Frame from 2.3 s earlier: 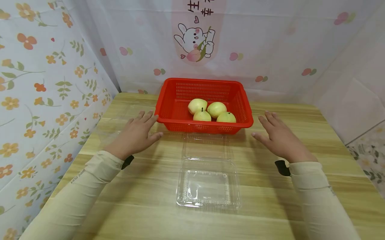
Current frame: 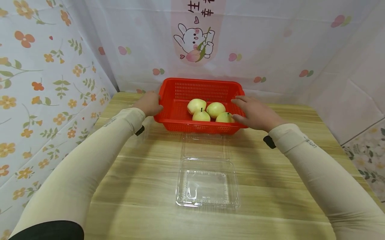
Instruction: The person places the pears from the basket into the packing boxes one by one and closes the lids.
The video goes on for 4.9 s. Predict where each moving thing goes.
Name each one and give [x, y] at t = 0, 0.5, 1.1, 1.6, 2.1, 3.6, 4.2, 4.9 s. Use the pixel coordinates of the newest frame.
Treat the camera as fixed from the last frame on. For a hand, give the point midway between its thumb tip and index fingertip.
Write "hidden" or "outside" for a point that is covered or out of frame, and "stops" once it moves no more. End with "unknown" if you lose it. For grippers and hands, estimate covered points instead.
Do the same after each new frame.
right hand: [235, 110] [233, 111] [230, 113] [230, 113] [228, 113] [225, 117] [224, 119] [223, 119]

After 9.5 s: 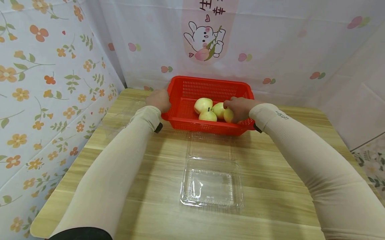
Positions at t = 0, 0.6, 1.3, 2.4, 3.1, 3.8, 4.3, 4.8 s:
yellow-green pear: [230, 115] [231, 114] [231, 112] [232, 108] [231, 113] [231, 122] [232, 128] [231, 132]
right hand: [232, 117] [232, 116] [231, 114] [233, 109] [231, 116] [233, 126] [232, 133] [232, 138]

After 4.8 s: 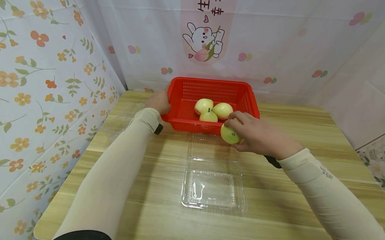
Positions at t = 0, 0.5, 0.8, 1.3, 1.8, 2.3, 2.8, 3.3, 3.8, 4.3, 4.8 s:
yellow-green pear: [231, 133] [232, 137] [233, 141] [235, 148] [232, 159] [228, 168] [224, 176] [222, 182] [221, 184] [220, 185] [217, 184]
right hand: [232, 138] [234, 143] [234, 147] [235, 153] [233, 165] [230, 175] [226, 184] [225, 188] [223, 191] [222, 192] [217, 191]

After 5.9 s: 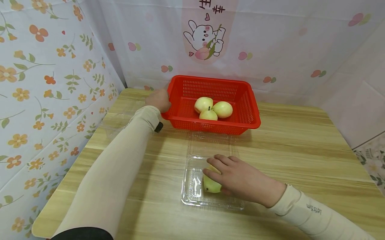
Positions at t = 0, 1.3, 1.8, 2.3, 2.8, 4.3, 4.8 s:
right hand: [216, 183] [223, 154] [229, 140] [235, 127] [238, 120] [235, 105] [232, 104]

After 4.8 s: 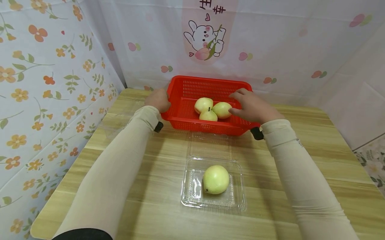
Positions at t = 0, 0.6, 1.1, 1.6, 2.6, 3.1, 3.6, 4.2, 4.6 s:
right hand: [232, 105] [230, 103] [228, 103] [225, 102] [222, 105] [219, 109] [220, 111] stops

